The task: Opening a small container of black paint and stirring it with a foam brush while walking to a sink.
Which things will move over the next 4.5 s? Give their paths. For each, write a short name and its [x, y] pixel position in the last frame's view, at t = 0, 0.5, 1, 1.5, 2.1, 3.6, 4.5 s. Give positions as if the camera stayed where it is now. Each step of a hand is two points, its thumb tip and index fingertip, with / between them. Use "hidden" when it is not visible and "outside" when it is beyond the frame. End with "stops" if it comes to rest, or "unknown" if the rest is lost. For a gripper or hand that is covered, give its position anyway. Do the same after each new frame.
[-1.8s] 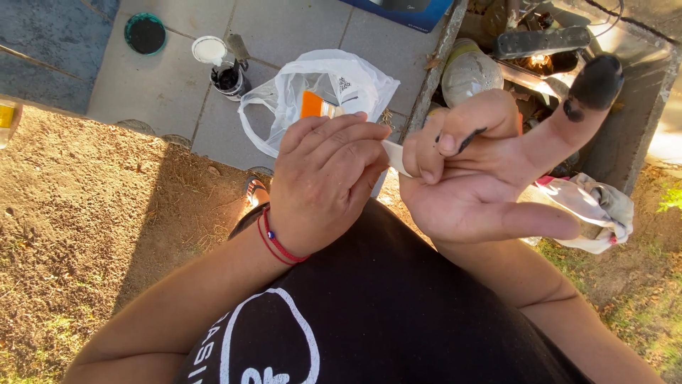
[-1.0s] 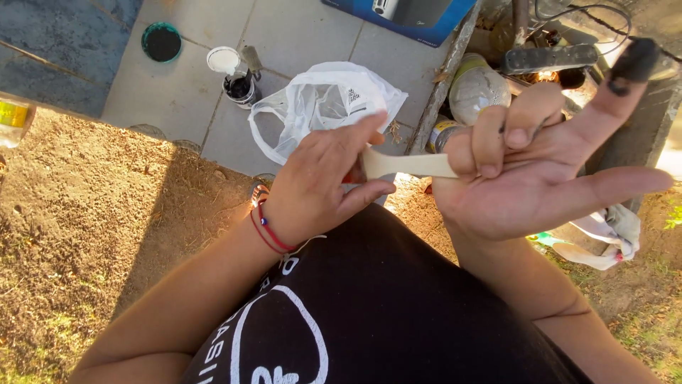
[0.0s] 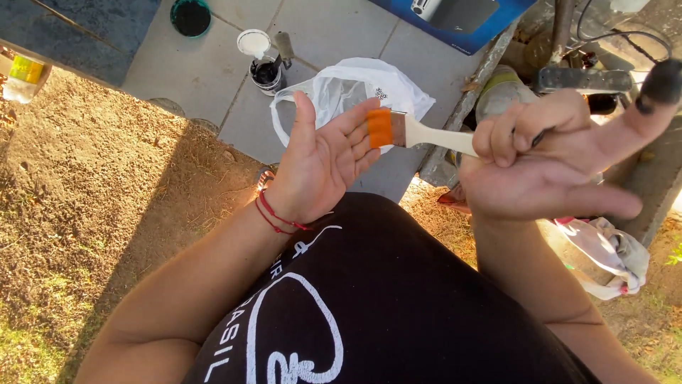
small paintbrush with orange bristles: [422, 133] [420, 121] [360, 143] [298, 116] [285, 111] [298, 98] hidden
flip-lid container of black paint with a small foam roller: [267, 74] [267, 74] [267, 74] [267, 74] [267, 74] [267, 74] [376, 173]
left hand: [293, 98]/[381, 101] [295, 98]/[386, 99] [279, 86]/[357, 93] [283, 116]/[297, 120] [278, 106]/[296, 105] [261, 108]/[248, 62] [373, 208]/[404, 163]
right hand: [623, 220]/[659, 97] [596, 241]/[646, 90] [555, 126]/[533, 12] [438, 48]/[388, 4] [354, 129]/[455, 114] [348, 147]/[406, 135] outside

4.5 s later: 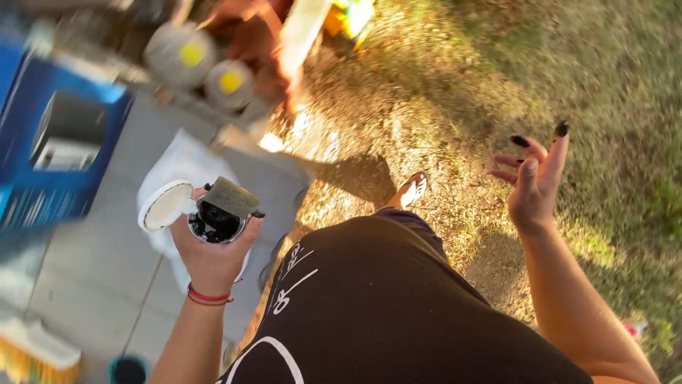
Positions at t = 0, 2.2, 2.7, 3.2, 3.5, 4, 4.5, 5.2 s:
flip-lid container of black paint with a small foam roller: [216, 219] outside outside outside outside outside outside outside
right hand: [531, 161]/[564, 125] outside outside outside outside outside outside outside

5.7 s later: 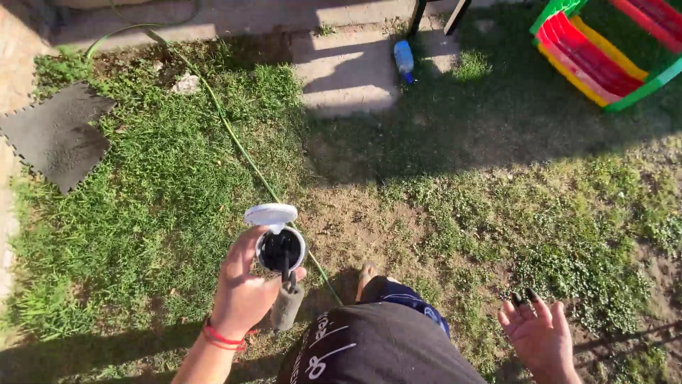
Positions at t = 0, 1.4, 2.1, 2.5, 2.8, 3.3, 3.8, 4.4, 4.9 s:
flip-lid container of black paint with a small foam roller: [280, 250] outside outside outside outside outside outside outside outside
left hand: [297, 269]/[269, 229] outside outside outside outside outside outside outside outside
right hand: [555, 296]/[526, 288] outside outside outside outside outside outside outside outside

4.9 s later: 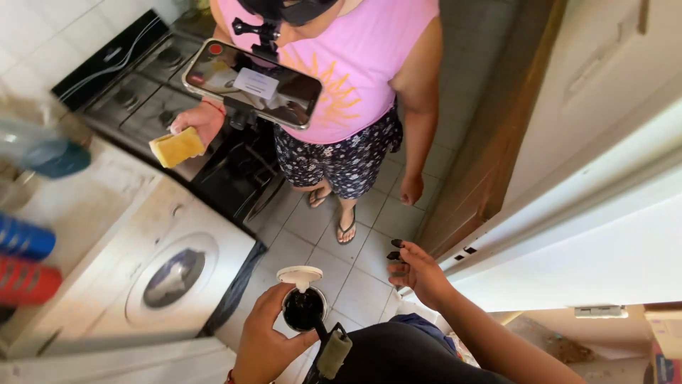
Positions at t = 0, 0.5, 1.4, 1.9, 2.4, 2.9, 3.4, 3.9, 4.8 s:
flip-lid container of black paint with a small foam roller: [304, 308] [316, 216] [300, 138] [367, 62] outside outside outside outside outside
left hand: [318, 331]/[296, 287] [327, 231]/[317, 202] [302, 114]/[300, 127] [365, 65]/[363, 55] outside outside outside outside outside
right hand: [402, 251]/[399, 246] [413, 211]/[411, 206] [435, 115]/[438, 119] [446, 20]/[444, 29] outside outside outside outside outside

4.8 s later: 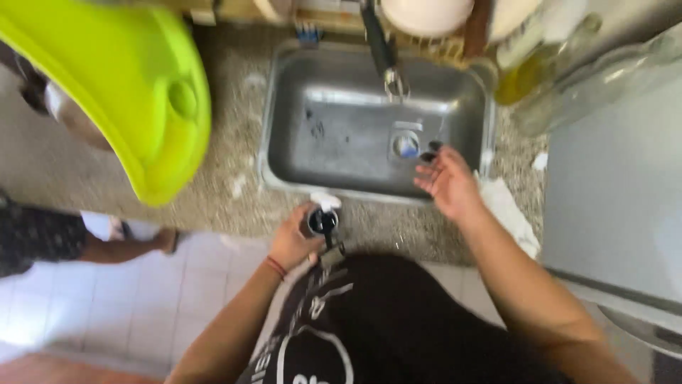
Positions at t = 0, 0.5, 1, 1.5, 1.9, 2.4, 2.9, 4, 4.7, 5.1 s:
left hand: [327, 243]/[315, 210] [276, 156]/[286, 140] [400, 56]/[406, 43] [401, 49]/[402, 32] [307, 106]/[310, 86] [241, 207]/[247, 200] [237, 210]/[242, 203] [221, 233]/[229, 231] [316, 162]/[327, 142] [387, 126]/[374, 115]
right hand: [445, 155]/[442, 153] [425, 110]/[399, 120] [429, 106]/[394, 115] [390, 114]/[383, 116] [378, 106]/[383, 106] [376, 112]/[382, 115] [379, 104]/[380, 109] [378, 110]/[380, 112] [390, 82]/[386, 96] [400, 102]/[402, 120]

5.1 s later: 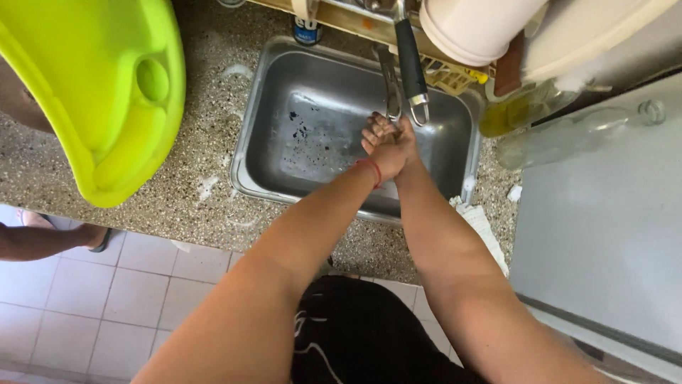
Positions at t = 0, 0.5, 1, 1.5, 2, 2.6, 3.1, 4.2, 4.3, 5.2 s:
left hand: [379, 135]/[366, 121] [394, 102]/[391, 110] [397, 100]/[393, 108] [395, 114]/[401, 127] [394, 126]/[395, 116] [403, 105]/[398, 125] [404, 121]/[402, 110] [408, 122]/[394, 104] [398, 139]/[412, 118] [384, 117]/[382, 113]
right hand: [393, 113]/[393, 131] [388, 125]/[386, 139] [380, 102]/[377, 114] [401, 116]/[395, 124] [404, 120]/[397, 127] [402, 123]/[390, 125] [387, 112]/[383, 116] [412, 115]/[380, 106] [406, 105]/[376, 97] [397, 121]/[389, 115]

